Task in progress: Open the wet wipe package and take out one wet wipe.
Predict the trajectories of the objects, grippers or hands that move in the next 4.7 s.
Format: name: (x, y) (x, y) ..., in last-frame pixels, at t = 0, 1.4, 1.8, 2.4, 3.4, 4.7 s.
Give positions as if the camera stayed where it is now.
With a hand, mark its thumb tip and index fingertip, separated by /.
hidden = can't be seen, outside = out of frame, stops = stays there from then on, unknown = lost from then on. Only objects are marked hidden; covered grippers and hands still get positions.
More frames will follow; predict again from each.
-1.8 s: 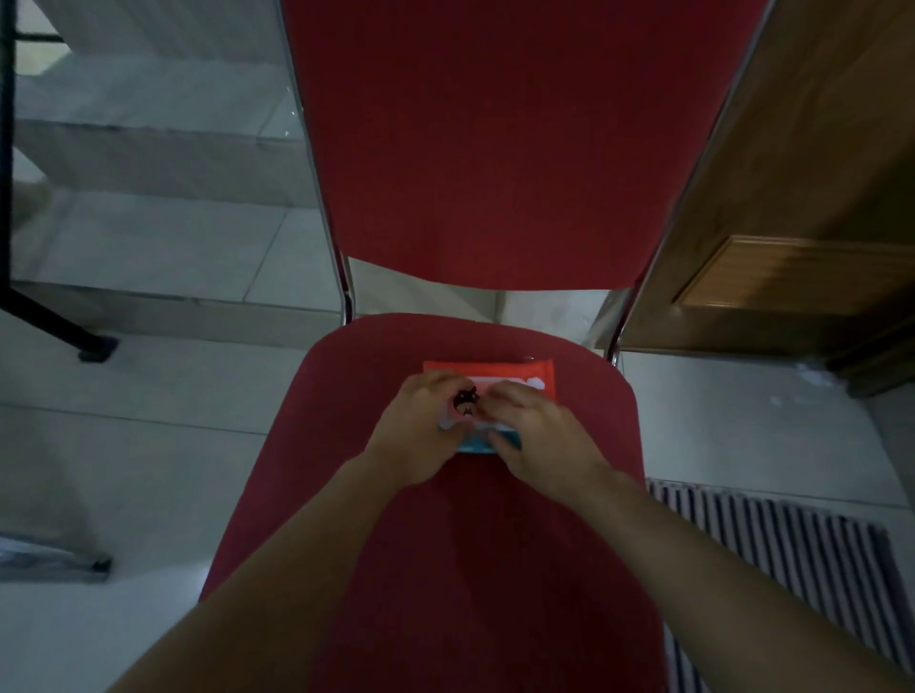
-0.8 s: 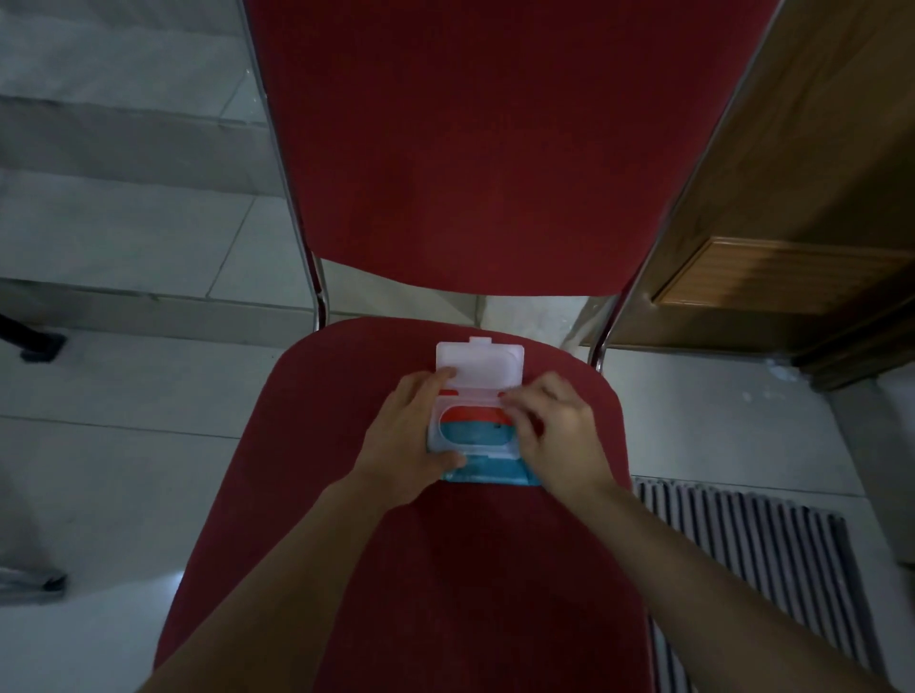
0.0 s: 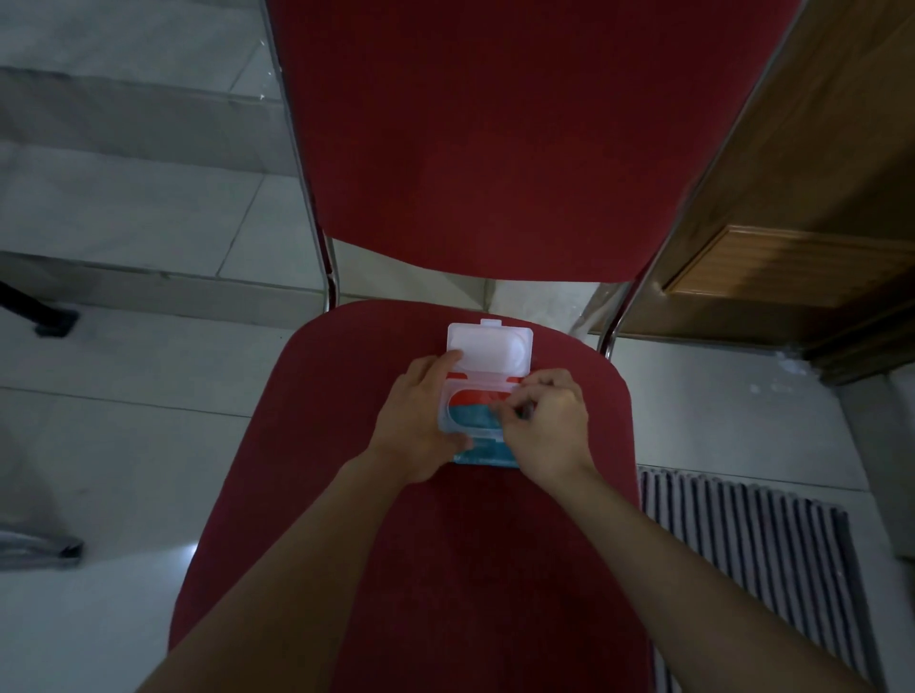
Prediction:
red and blue wet wipe package: (483, 414) (486, 410) (486, 414) (490, 423) (489, 424) (524, 379)
white wet wipe: hidden hidden hidden (484, 401) (488, 389) (587, 369)
left hand: (471, 437)/(457, 349) (451, 403)/(467, 384) (468, 399)/(475, 386) (476, 409)/(475, 394) (477, 407)/(474, 389) (551, 389)/(539, 349)
right hand: (499, 404)/(498, 410) (480, 399)/(481, 400) (480, 393)/(476, 407) (487, 389)/(480, 393) (478, 397)/(475, 373) (597, 396)/(571, 346)

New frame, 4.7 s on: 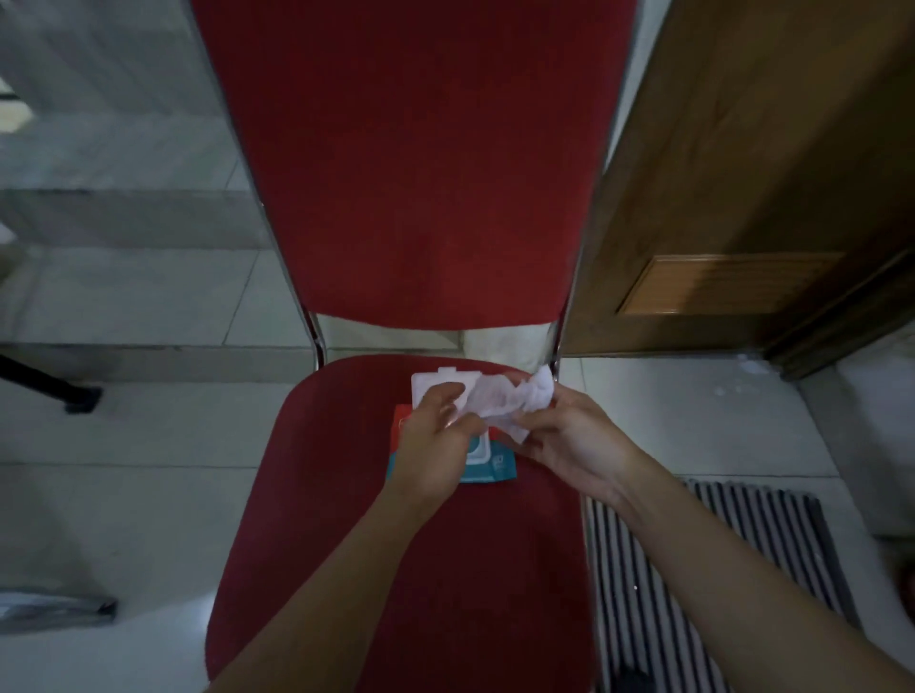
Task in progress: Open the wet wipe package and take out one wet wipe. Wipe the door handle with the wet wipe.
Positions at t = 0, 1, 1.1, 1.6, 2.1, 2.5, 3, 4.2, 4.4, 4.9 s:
white wet wipe: (506, 400) hidden hidden outside outside outside outside outside outside outside

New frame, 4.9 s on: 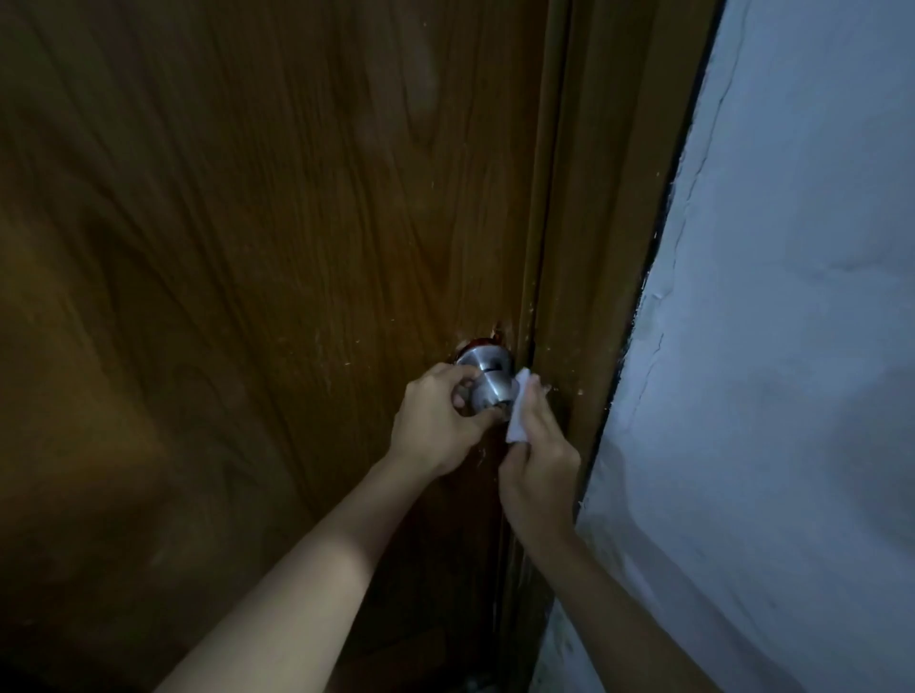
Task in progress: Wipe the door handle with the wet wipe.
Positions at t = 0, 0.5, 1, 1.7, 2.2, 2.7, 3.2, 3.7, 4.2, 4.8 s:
white wet wipe: (519, 406) (493, 385) (513, 408) (516, 411) (517, 414) (489, 381) (487, 411) (474, 421) (512, 387) (489, 396)
left hand: (501, 404)/(482, 361) (492, 402)/(481, 358) (496, 404)/(479, 358) (498, 402)/(480, 357) (498, 403)/(479, 356) (490, 403)/(479, 357) (475, 432)/(446, 378) (479, 421)/(483, 406) (494, 428)/(501, 369) (501, 399)/(497, 384)
right hand: (512, 423)/(532, 377) (500, 399)/(501, 356) (497, 420)/(501, 382) (552, 378)/(490, 380) (544, 381)/(493, 380) (505, 368)/(478, 362) (503, 399)/(482, 390) (479, 430)/(466, 420) (507, 409)/(492, 375) (511, 436)/(507, 376)

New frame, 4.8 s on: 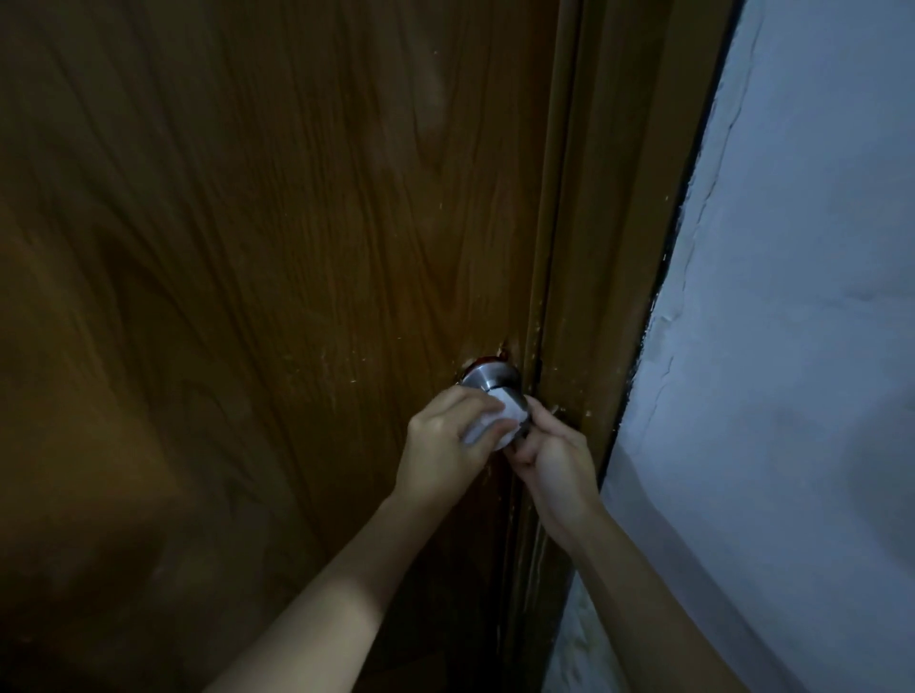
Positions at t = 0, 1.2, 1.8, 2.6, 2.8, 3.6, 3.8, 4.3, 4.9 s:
white wet wipe: (495, 417) (484, 422) (486, 448) (495, 463) (481, 452) (502, 382) (473, 397) (469, 391) (491, 388)
left hand: (507, 421)/(503, 405) (497, 424)/(484, 388) (500, 441)/(479, 414) (501, 475)/(517, 439) (480, 458)/(491, 428) (460, 417)/(498, 369) (433, 431)/(483, 387) (444, 441)/(489, 389) (458, 427)/(508, 376)
right hand: (517, 458)/(513, 396) (517, 395)/(497, 380) (524, 409)/(498, 397) (528, 413)/(507, 399) (528, 415)/(502, 401) (513, 419)/(505, 399) stops

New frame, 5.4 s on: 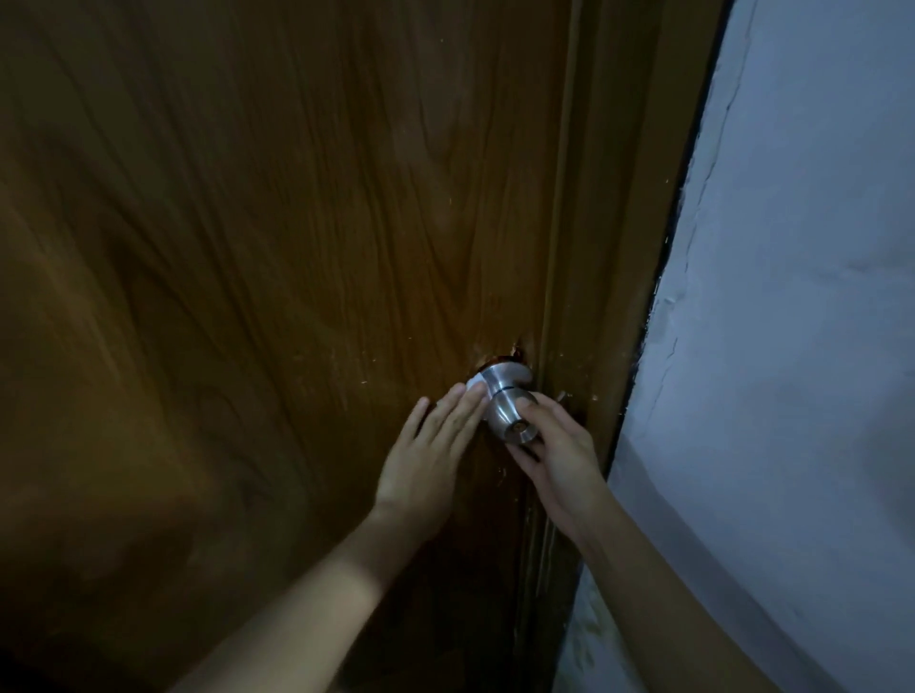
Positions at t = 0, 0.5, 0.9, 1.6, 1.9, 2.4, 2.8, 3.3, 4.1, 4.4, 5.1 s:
white wet wipe: (478, 391) (475, 395) (481, 408) (539, 396) (538, 352) (536, 366) (523, 367) (524, 370) (525, 375) (545, 414) (493, 423)
left hand: (461, 464)/(480, 390) (464, 481)/(485, 400) (451, 441)/(483, 402) (524, 412)/(543, 375) (510, 375)/(516, 396) (513, 384)/(523, 389) (507, 387)/(510, 397) (505, 387)/(486, 427) (509, 386)/(514, 413) (506, 385)/(507, 412) (445, 396)/(481, 432)
right hand: (519, 403)/(509, 387) (519, 402)/(506, 387) (517, 403)/(505, 389) (544, 402)/(538, 375) (546, 370)/(540, 344) (520, 379)/(506, 366) (516, 385)/(510, 361) (510, 398)/(491, 380) (504, 410)/(518, 363) (545, 430)/(542, 404) (476, 414)/(474, 405)

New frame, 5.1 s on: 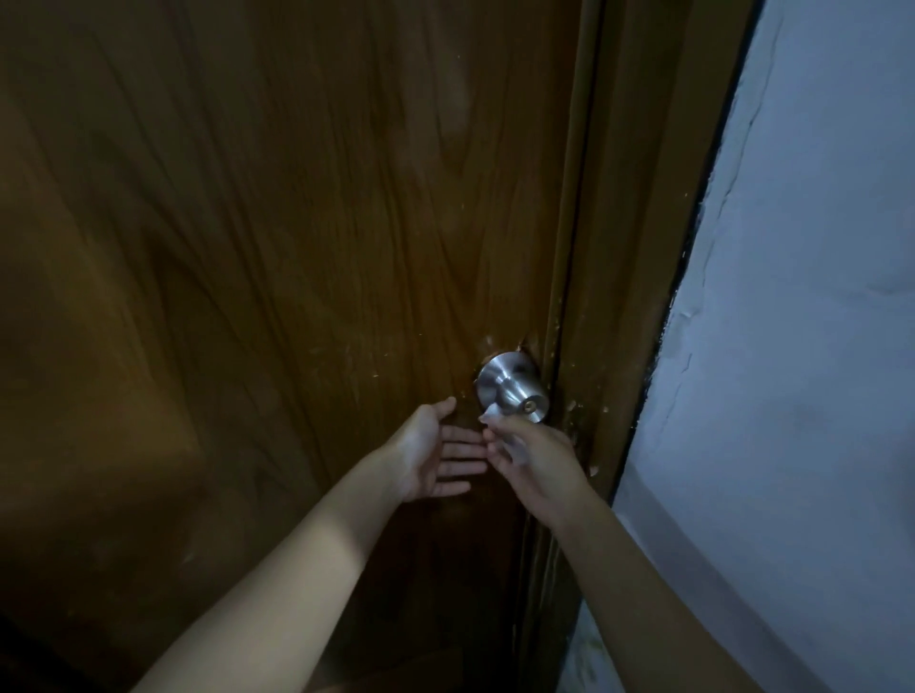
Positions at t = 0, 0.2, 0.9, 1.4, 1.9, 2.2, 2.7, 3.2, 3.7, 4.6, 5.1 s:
white wet wipe: (502, 430) (510, 442) (517, 391) (528, 441) (529, 441) (518, 407) (542, 402) (516, 438) (500, 398) (486, 443) (480, 462)
left hand: (455, 401)/(489, 439) (449, 403)/(483, 440) (462, 398)/(498, 434) (474, 401)/(507, 433) (479, 398)/(511, 428) (492, 407)/(510, 417) (498, 409)/(509, 416) (499, 406)/(513, 428) (485, 393)/(484, 373) (485, 407)/(501, 389) (478, 449)/(476, 445)
right hand: (486, 421)/(483, 411) (500, 426)/(488, 417) (513, 418)/(526, 377) (518, 449)/(518, 416) (522, 452)/(513, 420) (513, 415)/(501, 388) (511, 393)/(531, 380) (501, 408)/(480, 442) (539, 369)/(514, 410) (523, 410)/(536, 380) (531, 424)/(539, 386)

